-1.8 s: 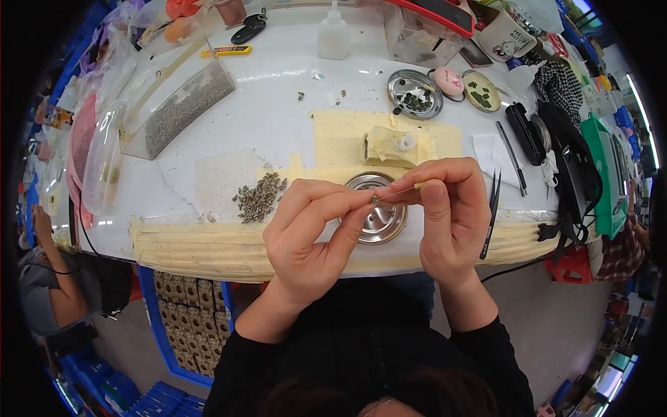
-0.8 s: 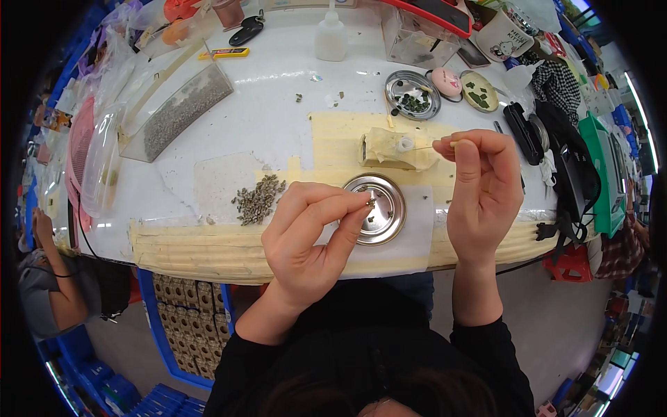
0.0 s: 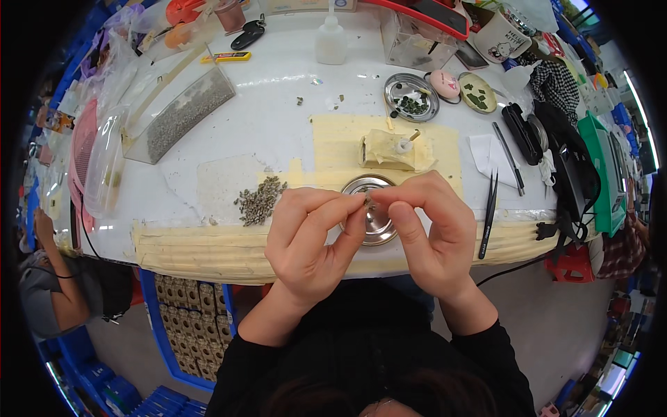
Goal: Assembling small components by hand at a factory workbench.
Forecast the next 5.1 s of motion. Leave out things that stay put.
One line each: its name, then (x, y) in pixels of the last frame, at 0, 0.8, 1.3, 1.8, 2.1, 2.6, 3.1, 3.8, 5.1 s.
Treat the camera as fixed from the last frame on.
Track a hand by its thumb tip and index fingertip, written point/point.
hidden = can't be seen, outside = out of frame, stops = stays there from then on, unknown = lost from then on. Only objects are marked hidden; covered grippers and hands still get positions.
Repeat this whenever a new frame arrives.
tiny metal jewelry piece: (368, 198) (376, 212) (370, 207) (378, 211) (377, 213) (377, 214) (370, 209) (369, 209) (379, 213)
left hand: (357, 207)/(356, 194) (364, 217)/(369, 205) (359, 213)/(360, 200) (362, 219)/(371, 204) (364, 219)/(370, 206) (364, 221)/(370, 208) (360, 215)/(363, 200) (359, 214)/(360, 201) (364, 221)/(371, 208)
right hand: (383, 212)/(379, 194) (383, 216)/(372, 203) (370, 225)/(367, 200) (392, 212)/(376, 205) (382, 221)/(377, 209) (370, 234)/(366, 212) (373, 231)/(375, 209) (375, 228)/(374, 207) (385, 215)/(374, 210)

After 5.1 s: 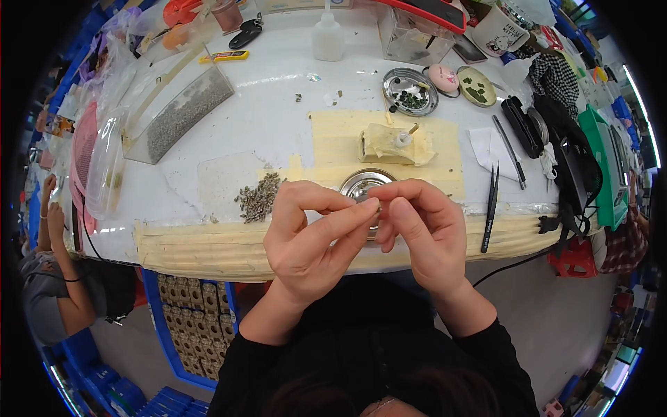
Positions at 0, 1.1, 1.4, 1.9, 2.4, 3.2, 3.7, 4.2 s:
thin needle applicator with yellowish handle: (412, 130) (412, 130) (430, 136) (412, 185) (409, 187) (415, 136) stops
tiny metal jewelry piece: (379, 206) (368, 201) (367, 201) (371, 204) (369, 203) (366, 203) (364, 200) (376, 207)
left hand: (365, 216)/(371, 202) (358, 209)/(358, 196) stops
right hand: (385, 209)/(374, 204) (427, 134)/(432, 119) (431, 143)/(438, 135) (432, 179)/(411, 173) (428, 181)/(410, 174) (409, 162)/(417, 145) (372, 218)/(370, 198) (371, 214)/(363, 205)

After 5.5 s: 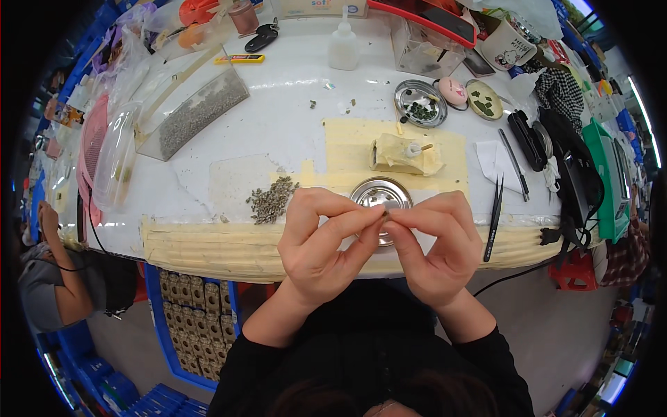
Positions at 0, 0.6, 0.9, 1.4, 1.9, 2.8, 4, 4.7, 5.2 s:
right hand: (382, 226)/(392, 211) (386, 226)/(376, 209) (391, 226)/(390, 216) (379, 226)/(384, 203) (392, 228)/(383, 212) (385, 225)/(379, 207) stops

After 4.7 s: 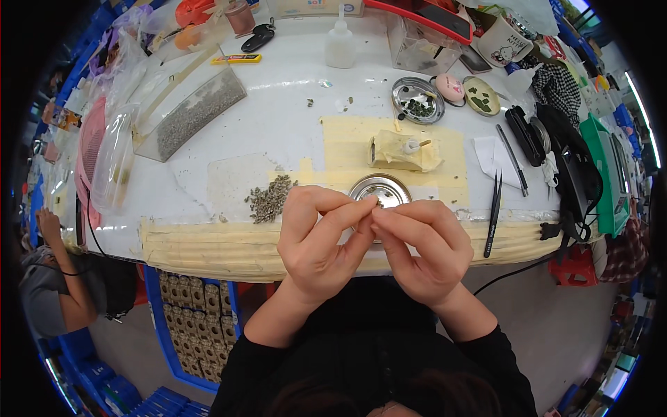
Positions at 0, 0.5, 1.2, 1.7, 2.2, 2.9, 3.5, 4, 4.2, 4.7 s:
left hand: (369, 212)/(371, 198) (372, 220)/(378, 206) (370, 215)/(375, 202) (371, 222)/(378, 206) (372, 220)/(379, 207) (371, 227)/(380, 208) (367, 213)/(369, 199) (370, 223)/(380, 212) (370, 217)/(374, 203) (369, 215)/(369, 203)

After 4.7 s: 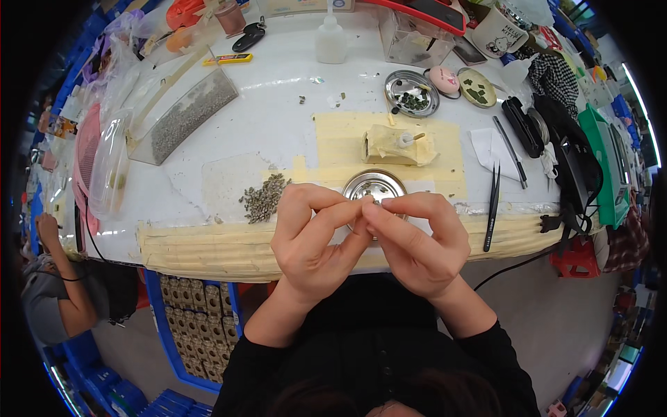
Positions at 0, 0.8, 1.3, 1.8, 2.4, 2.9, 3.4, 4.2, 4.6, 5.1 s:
tiny metal jewelry piece: (374, 201) (386, 212) (358, 200) (369, 203) (372, 207) (365, 201) (378, 209) stops
left hand: (364, 212)/(363, 200) (375, 219)/(378, 209) (352, 207)/(348, 195) (361, 210)/(358, 197) (359, 213)/(359, 203) (360, 208)/(358, 193) (364, 215)/(366, 207) (364, 210)/(365, 199) stops
right hand: (374, 222)/(372, 198) (404, 227)/(397, 215) (377, 221)/(361, 198) (370, 221)/(377, 199) (375, 218)/(364, 202) (370, 220)/(370, 199) (378, 218)/(373, 200) (373, 219)/(372, 196) (369, 220)/(372, 192) (374, 222)/(380, 201)

